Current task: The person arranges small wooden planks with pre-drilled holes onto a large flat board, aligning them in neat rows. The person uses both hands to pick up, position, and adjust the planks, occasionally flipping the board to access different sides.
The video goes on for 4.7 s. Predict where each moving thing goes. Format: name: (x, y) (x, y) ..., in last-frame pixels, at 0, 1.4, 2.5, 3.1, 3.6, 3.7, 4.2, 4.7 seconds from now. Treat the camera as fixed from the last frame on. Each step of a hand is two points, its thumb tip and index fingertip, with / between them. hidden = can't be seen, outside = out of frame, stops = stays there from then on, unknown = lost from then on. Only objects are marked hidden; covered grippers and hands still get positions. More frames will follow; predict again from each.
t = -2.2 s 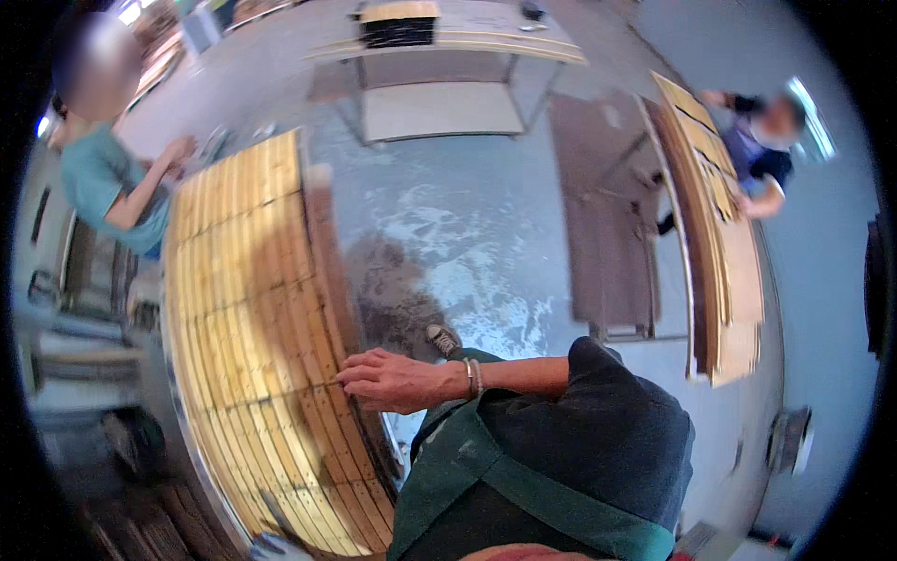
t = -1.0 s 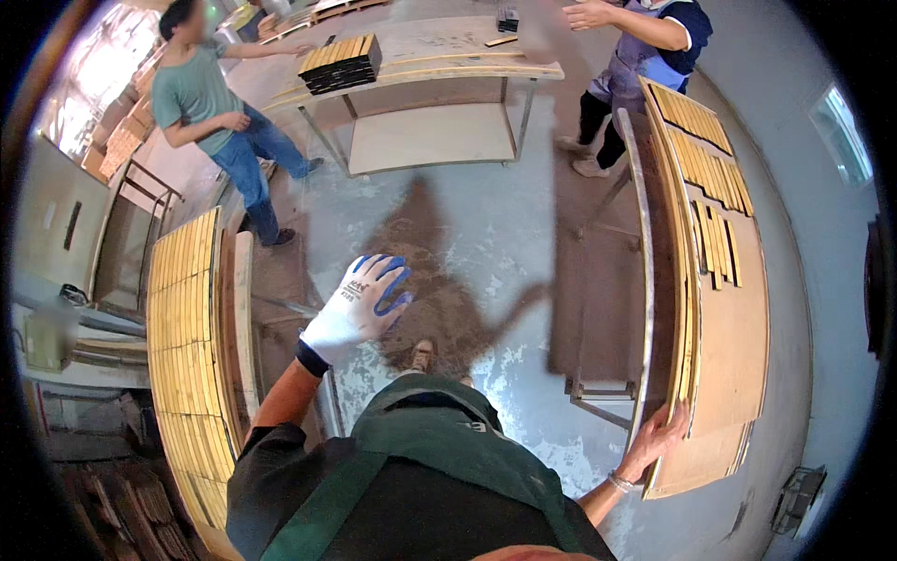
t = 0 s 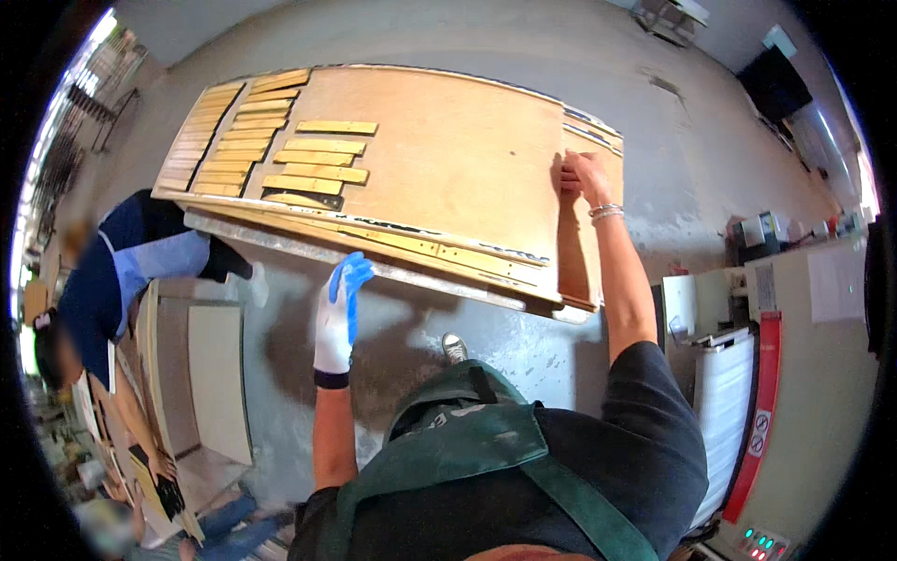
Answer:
plywood boards topped with rows of planks: (406, 154) (406, 154) (430, 170) (431, 179) (428, 180) (428, 179) (440, 184) (453, 179)
left hand: (345, 280)/(357, 255) (378, 266)/(393, 268) (421, 243)/(449, 251) (450, 279)/(481, 276) (500, 307)/(493, 293) (494, 295)/(487, 281) (483, 288)/(481, 278) (471, 286)/(476, 274)
right hand: (569, 150)/(567, 164) (555, 165)/(555, 177) (584, 174)/(593, 191) (608, 140)/(618, 137) (548, 112)/(564, 119) (549, 105)/(564, 113) (563, 98)/(568, 99) (584, 153)/(575, 160)

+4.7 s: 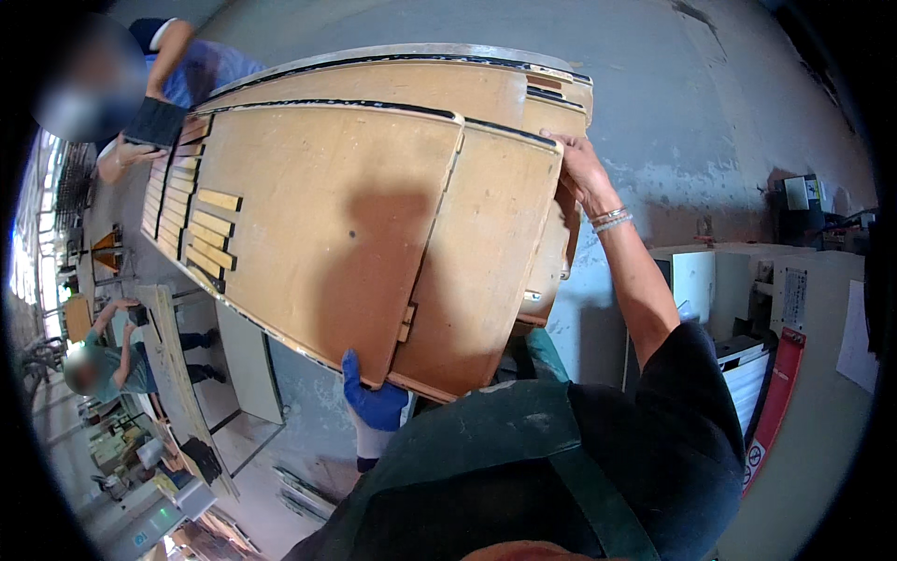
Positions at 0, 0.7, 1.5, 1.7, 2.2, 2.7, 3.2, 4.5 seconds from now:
large empty plywood board with black edges: hidden hidden (295, 374) (295, 374) (295, 374) (295, 350) (270, 357) (227, 347)
plywood boards topped with rows of planks: (329, 224) (337, 229) (329, 249) (325, 272) (302, 316) (290, 258) (320, 201) (170, 264)
left hand: (346, 356)/(366, 331) (348, 361)/(365, 329) (362, 341)/(387, 325) (358, 337)/(388, 329) (367, 326)/(405, 327) (322, 383)/(326, 371) (257, 416)/(262, 408) (183, 325)/(192, 331)
right hand: (542, 134)/(533, 144) (518, 143)/(508, 141) (468, 285)/(464, 287) (435, 326)/(434, 333) (474, 367)/(463, 359) (502, 339)/(494, 346) (543, 301)/(531, 305) (191, 255)/(176, 255)

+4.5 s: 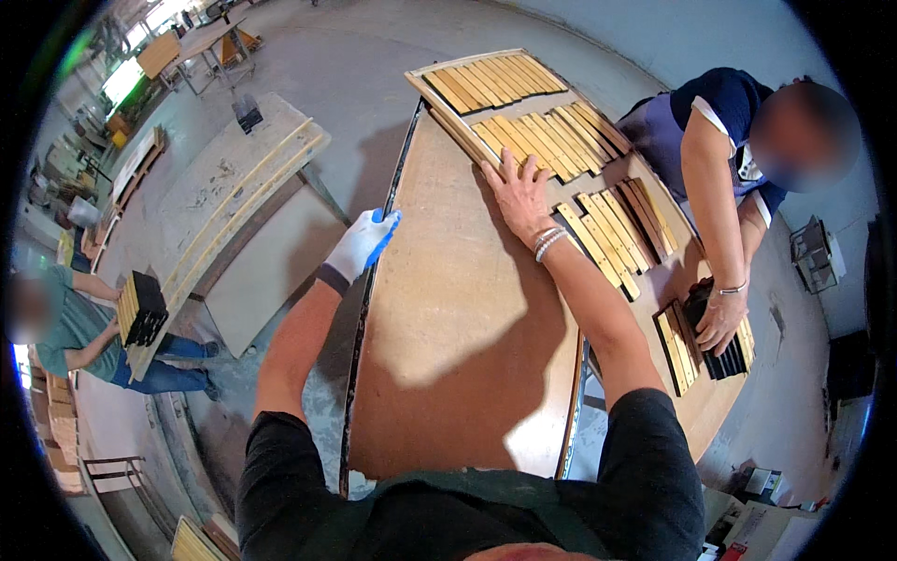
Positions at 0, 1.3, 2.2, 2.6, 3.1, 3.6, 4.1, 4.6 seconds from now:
large empty plywood board with black edges: (455, 309) (387, 316) (350, 319) (300, 343) (238, 464) outside outside outside
plywood boards topped with rows of planks: (603, 210) (596, 211) (670, 144) stops
left hand: (397, 213)/(390, 229) (288, 286)/(294, 288) (244, 303)/(245, 317) (201, 374)/(202, 381) (85, 492)/(92, 478) unknown
right hand: (504, 188)/(487, 162) (497, 184)/(486, 161) (424, 277)/(428, 291) (398, 260)/(394, 258) (255, 281)/(252, 260) (262, 558)/(273, 560) outside outside

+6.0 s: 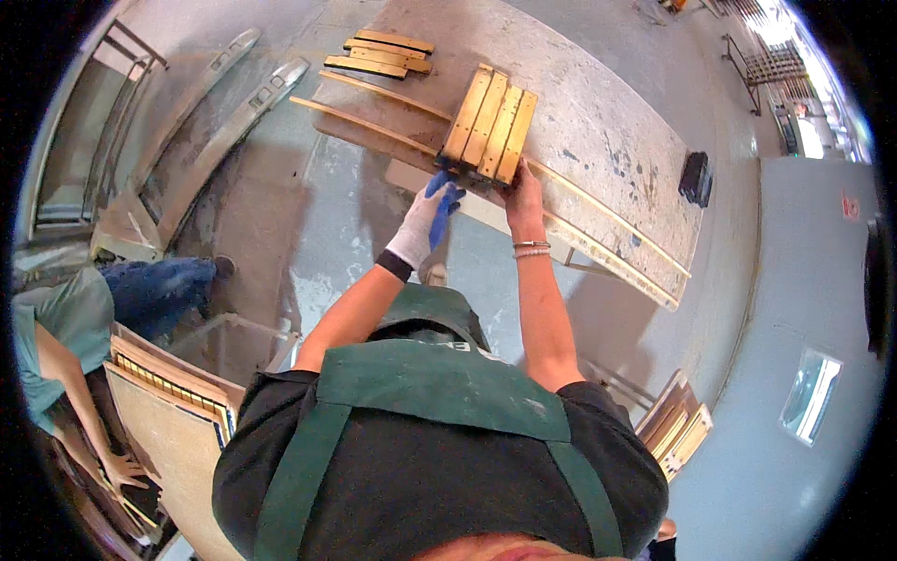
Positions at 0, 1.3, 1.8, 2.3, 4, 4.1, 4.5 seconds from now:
stack of small drilled wooden planks: (488, 126) (506, 117) (508, 113) (509, 110) (240, 380) (233, 413) outside
left hand: (449, 183)/(455, 174) (455, 144)/(454, 117) (435, 148)/(456, 111) (439, 139)/(451, 109) (274, 406)/(248, 393) (259, 432)/(241, 417) outside/(250, 547)
right hand: (523, 159)/(505, 156) (515, 137)/(494, 151) (494, 133)/(492, 154) (489, 131)/(489, 149) (283, 355)/(270, 317) (267, 387)/(251, 348) (234, 551)/(234, 541)

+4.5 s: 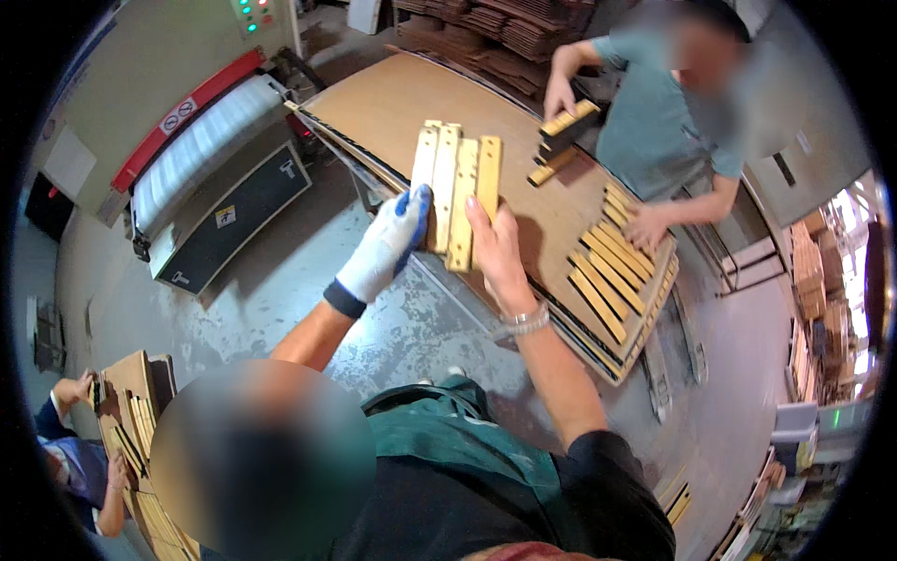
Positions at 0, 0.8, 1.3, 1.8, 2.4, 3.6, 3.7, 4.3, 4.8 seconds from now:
stack of small drilled wooden planks: (455, 192) (366, 96) (371, 99) (405, 76) (394, 82) (354, 115) (353, 112) (358, 111) (382, 124)
left hand: (423, 189)/(434, 209) (348, 97)/(356, 108) (351, 92)/(364, 108) (394, 68)/(408, 80) (382, 73)/(395, 86) (333, 112)/(351, 126) (337, 107)/(355, 120) (309, 96)/(320, 109) (317, 102)/(322, 101)
right hand: (467, 200)/(464, 202) (363, 90)/(373, 104) (379, 88)/(393, 100) (399, 53)/(417, 71) (385, 61)/(412, 81) (349, 115)/(367, 95) (356, 108)/(369, 87) (358, 130)/(369, 90) (377, 148)/(393, 103)

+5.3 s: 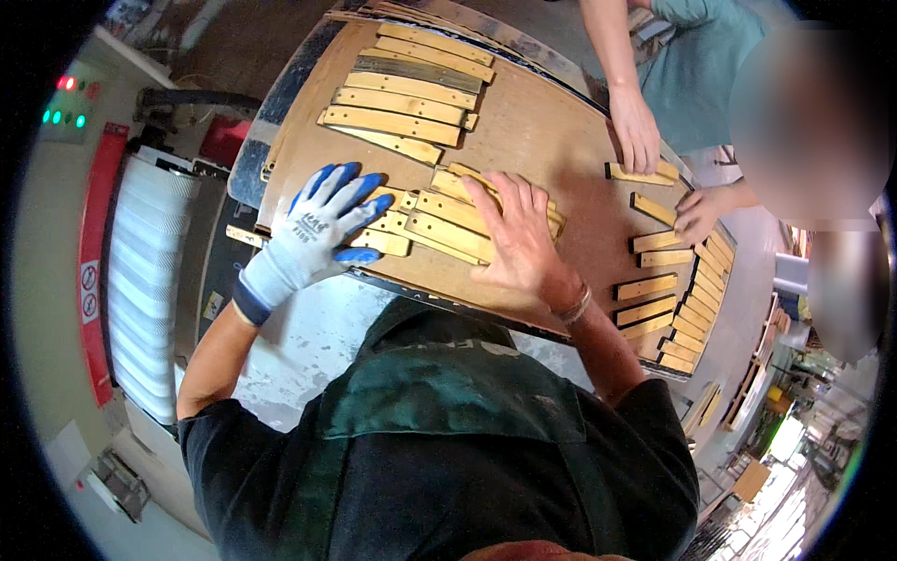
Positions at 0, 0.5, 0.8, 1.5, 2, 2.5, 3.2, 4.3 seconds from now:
stack of small drilled wooden planks: (476, 217) (529, 142) (539, 110) (543, 121) (538, 120) (522, 183) (521, 199) (500, 221)
row of small drilled wooden planks: (367, 222) (384, 170) (380, 143) (406, 155) (413, 206) (415, 217) (415, 223) (418, 232)
left hand: (377, 255)/(387, 194) (370, 210)/(385, 150) (394, 143)/(411, 57) (387, 191)/(423, 107) (408, 252)/(440, 175) (413, 252)/(449, 193) (399, 267)/(441, 197) (391, 276)/(428, 201)
right hand: (480, 258)/(476, 177) (532, 184)/(541, 110) (541, 149)/(547, 77) (531, 155)/(561, 94) (526, 155)/(558, 99) (515, 226)/(523, 171) (517, 243)/(513, 203) (521, 241)/(514, 215)

